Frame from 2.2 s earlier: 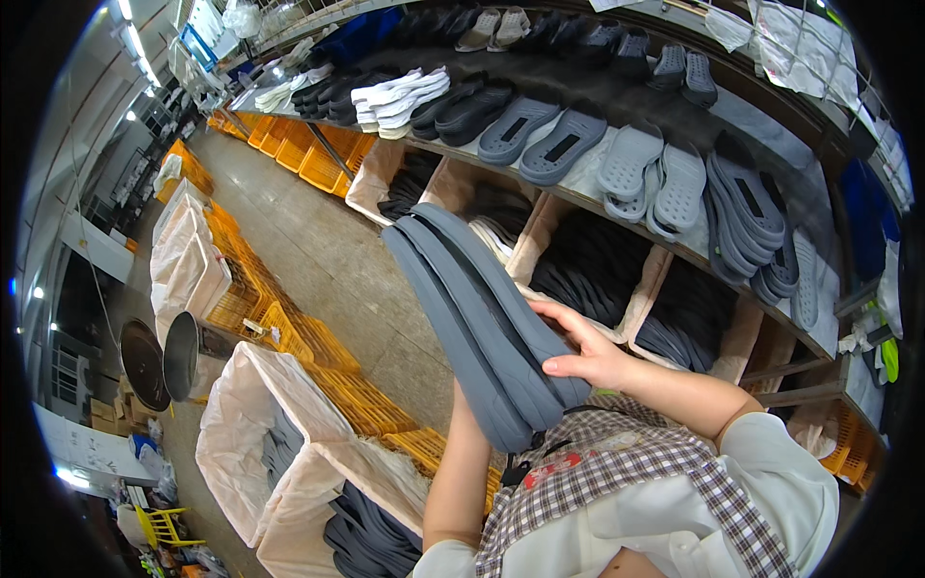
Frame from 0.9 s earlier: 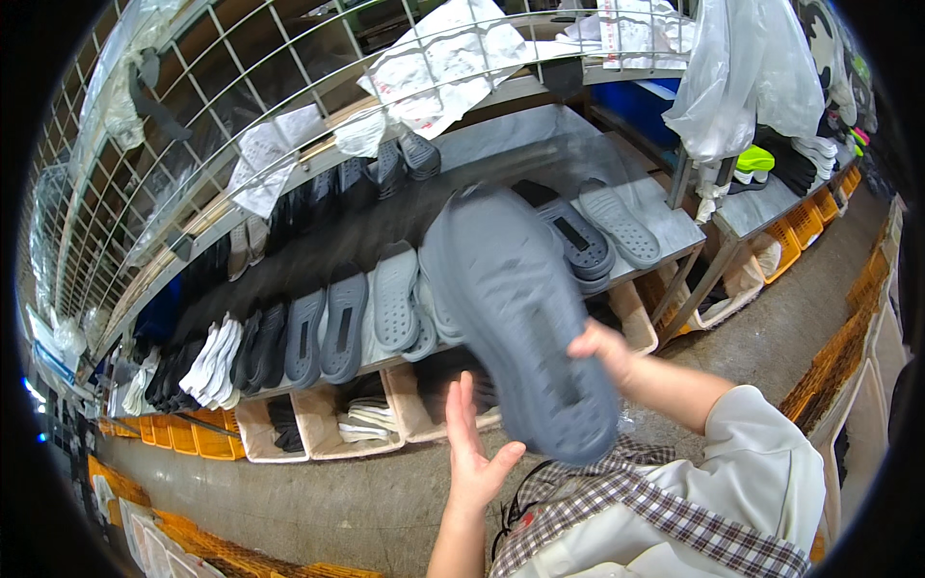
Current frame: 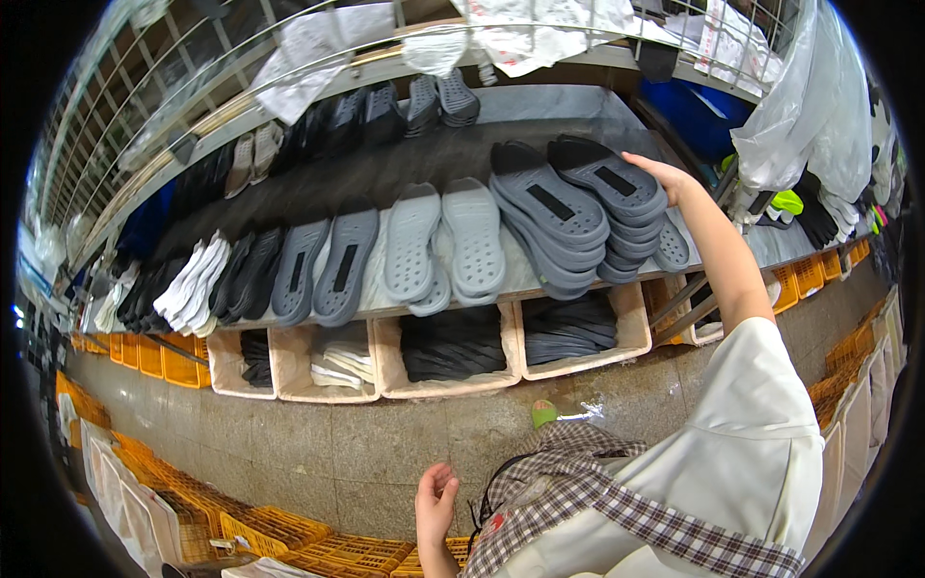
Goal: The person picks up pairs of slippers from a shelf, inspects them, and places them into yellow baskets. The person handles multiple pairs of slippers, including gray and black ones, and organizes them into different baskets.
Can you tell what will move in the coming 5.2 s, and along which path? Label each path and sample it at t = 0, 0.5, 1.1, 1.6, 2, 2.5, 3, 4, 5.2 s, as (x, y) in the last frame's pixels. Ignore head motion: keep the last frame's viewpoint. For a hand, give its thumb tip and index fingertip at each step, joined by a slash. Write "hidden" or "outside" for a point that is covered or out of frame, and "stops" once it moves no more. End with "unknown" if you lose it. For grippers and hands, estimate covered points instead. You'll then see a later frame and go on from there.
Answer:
stack of light gray slipper soles: (421, 105) (421, 105) (439, 105) (453, 104) (464, 104) (243, 410) (229, 484) (245, 459) (278, 434)
pair of light gray slipper soles: (413, 246) (413, 246) (413, 246) (413, 246) (413, 246) (413, 246) (413, 246) (413, 246) (435, 241)
left hand: (455, 480)/(442, 466) (410, 513)/(398, 500) (400, 485)/(389, 481) (398, 474)/(386, 470) (367, 487)/(354, 475) (225, 454)/(232, 436) (215, 493)/(223, 467) (235, 458)/(246, 441) (252, 452)/(271, 428)
right hand: (623, 151)/(611, 177) (585, 130)/(579, 130) (457, 120)/(463, 124) (472, 111)/(474, 108) (492, 105)/(486, 113) (300, 432)/(272, 401) (233, 487)/(218, 463) (221, 456)/(223, 443) (438, 248)/(444, 230)

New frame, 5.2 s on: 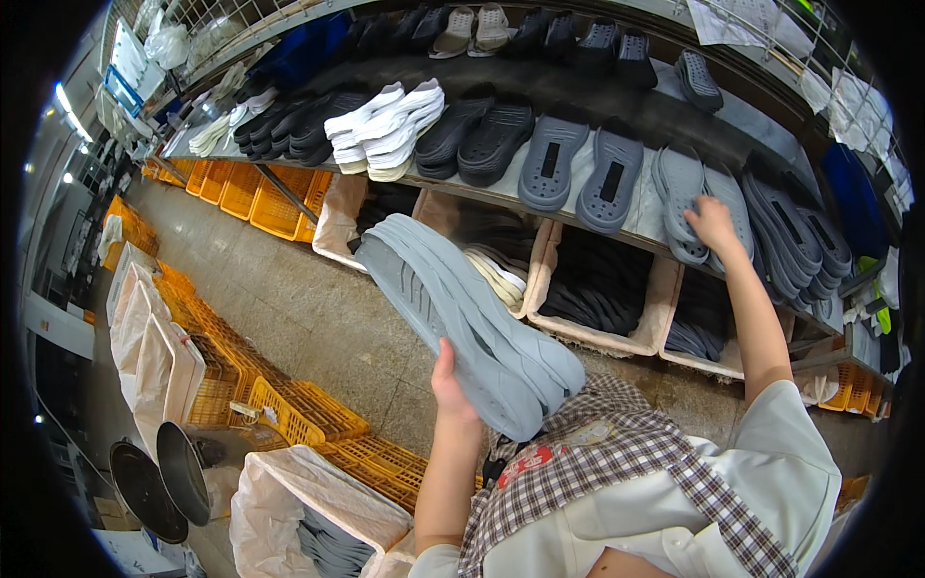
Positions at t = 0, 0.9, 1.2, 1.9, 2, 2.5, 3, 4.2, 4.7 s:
stack of light gray slipper soles: (470, 325) (474, 335) (475, 326) (454, 376) (448, 400) (347, 491) (304, 554) hidden hidden
pair of light gray slipper soles: (681, 199) (669, 201) (682, 201) (491, 365) (481, 380) (377, 487) (322, 544) hidden hidden
left hand: (439, 340)/(470, 316) (441, 351)/(471, 319) (450, 346)/(476, 318) (456, 393)/(427, 384) (457, 424)/(414, 406) (370, 520)/(338, 498) (317, 553)/(285, 558) (313, 441)/(286, 431) (512, 419)/(493, 396)
right hand: (692, 209)/(699, 195) (678, 207)/(680, 210) (696, 200)/(692, 201) (489, 371)/(467, 341) (475, 385)/(454, 354) (368, 508)/(341, 445) (453, 457)/(444, 441) (656, 161)/(654, 152) (710, 122)/(721, 127)

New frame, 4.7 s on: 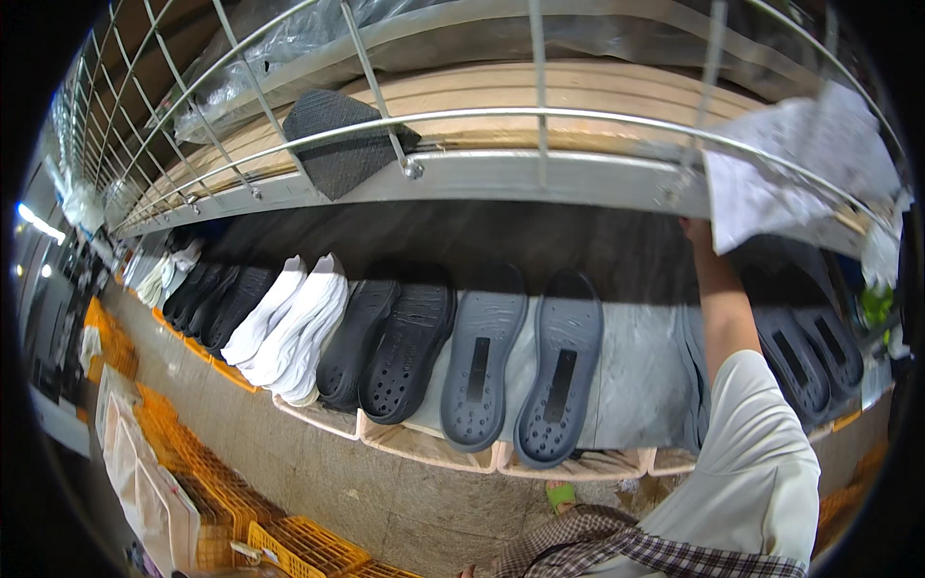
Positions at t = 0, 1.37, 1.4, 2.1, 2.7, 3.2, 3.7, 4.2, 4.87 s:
left hand: outside/(470, 567) (339, 564)/(350, 533) (334, 569)/(347, 539) outside/(356, 571) outside/(367, 575) outside/(366, 577) outside outside/(414, 567) (392, 577)/(417, 556)
right hand: (681, 204)/(694, 203) outside outside outside outside outside outside (656, 451)/(660, 425) (707, 359)/(721, 344)

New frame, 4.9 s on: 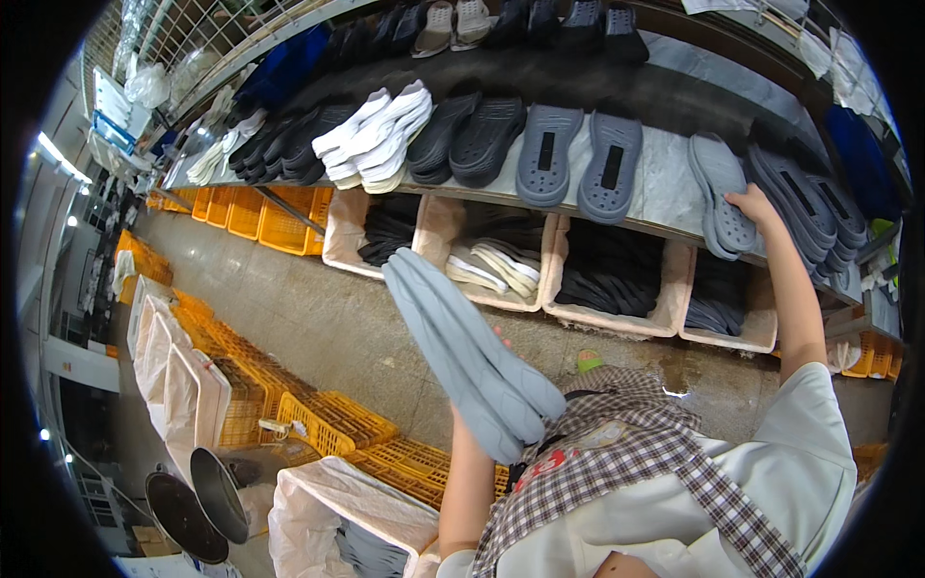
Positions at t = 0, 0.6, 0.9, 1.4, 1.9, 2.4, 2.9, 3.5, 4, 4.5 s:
stack of light gray slipper soles: (471, 354) (487, 346) (509, 347) (557, 408) (350, 548) (358, 553) hidden hidden hidden hidden
pair of light gray slipper soles: (721, 195) (580, 258) (538, 334) (573, 412) (361, 543) (367, 535) hidden hidden hidden hidden
stack of dark gray slipper soles: (623, 35) (623, 35) (623, 35) (623, 35) (623, 35) (623, 35) (623, 35) (623, 35) (646, 53) (667, 73)
left hand: (452, 353)/(479, 332) (479, 339)/(500, 320) (507, 342)/(472, 341) (530, 458)/(511, 422) outside (386, 551)/(366, 556) (366, 551)/(359, 560) (280, 400)/(261, 401) (426, 345)/(403, 315) (434, 334)/(421, 306)
right hand: (730, 191)/(741, 187) (605, 275)/(595, 252) (521, 304)/(511, 310) (531, 409)/(534, 414) (414, 356)/(417, 357) (479, 403)/(480, 401) (451, 428)/(454, 421) (570, 126)/(570, 115) (654, 60)/(660, 73) (694, 83)/(688, 83)

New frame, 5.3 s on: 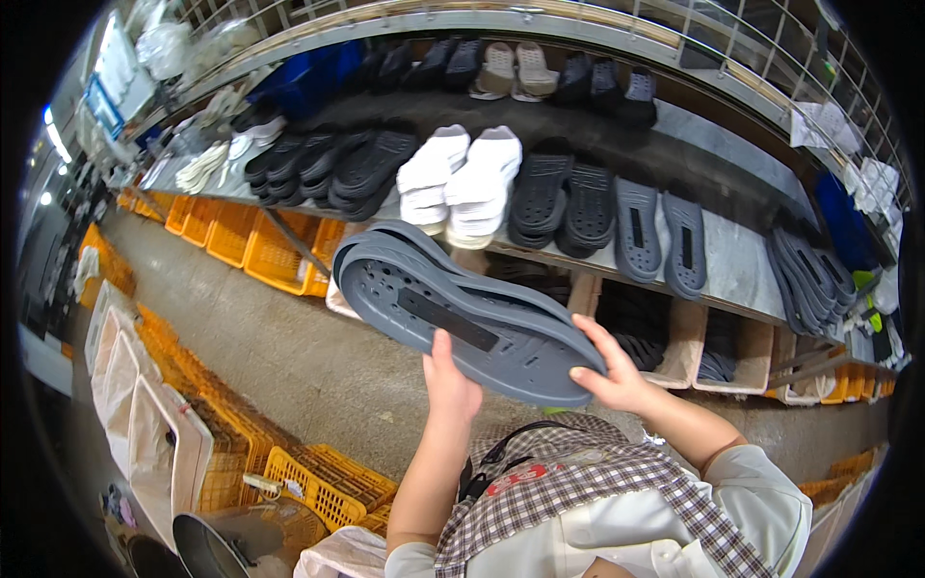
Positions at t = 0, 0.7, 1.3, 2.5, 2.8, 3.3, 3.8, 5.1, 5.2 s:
stack of dark gray slipper soles: (465, 315) (377, 363) (382, 365) (401, 376) (414, 370) (473, 320) (716, 219) (693, 226) (693, 226)
left hand: (434, 328)/(450, 309) (377, 369)/(396, 343) (373, 366)/(383, 342) (393, 389)/(397, 362) (413, 391)/(396, 356) (485, 361)/(432, 310) (512, 342)/(501, 313) (490, 399)/(477, 393) (497, 390)/(480, 382)
right hand: (573, 383)/(573, 320) (443, 407)/(423, 346) (456, 420)/(429, 355) (469, 421)/(442, 350) (474, 391)/(453, 353) (493, 392)/(534, 302) (739, 214)/(721, 214) (673, 109)/(665, 116) (682, 113)/(672, 118)

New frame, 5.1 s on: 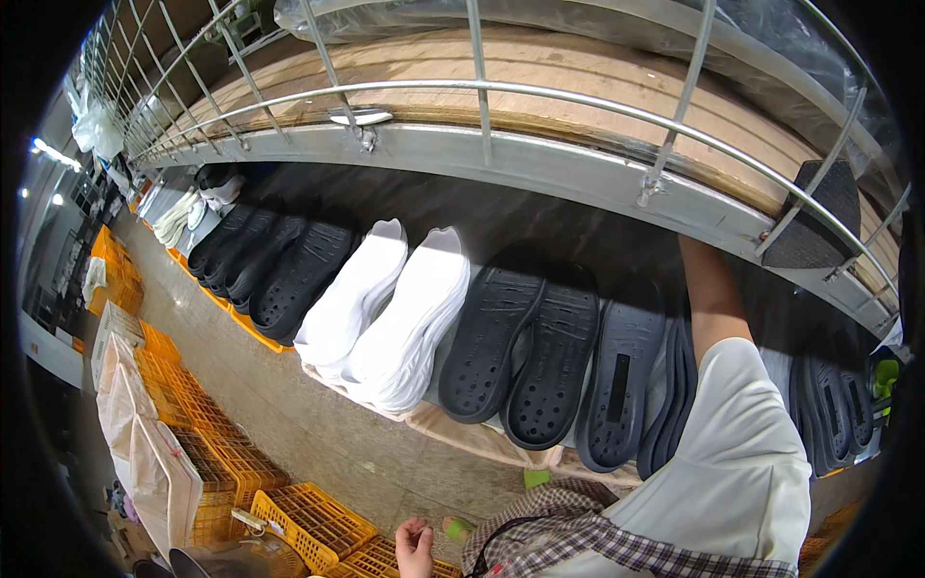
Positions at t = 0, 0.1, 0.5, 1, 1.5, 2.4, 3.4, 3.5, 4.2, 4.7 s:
stack of dark gray slipper soles: hidden hidden (733, 231) (387, 532) (297, 521) (305, 529) (327, 559) (327, 554) (362, 544) (503, 458)
left hand: (427, 531)/(417, 519) (435, 524)/(421, 510) (455, 513)/(445, 489) (369, 547)/(362, 477) (311, 521)/(313, 492) (311, 531)/(306, 501) (317, 553)/(342, 533) (317, 542)/(343, 529) (349, 534)/(365, 513) (475, 445)/(494, 430)
right hand: (706, 167)/(694, 174) (717, 172)/(703, 177) (784, 251)/(769, 256) (511, 574)/(518, 516) outside/(338, 519) (347, 573)/(342, 512) (378, 551)/(354, 534) (378, 554)/(362, 535) (419, 576)/(394, 536) (615, 570)/(637, 523)

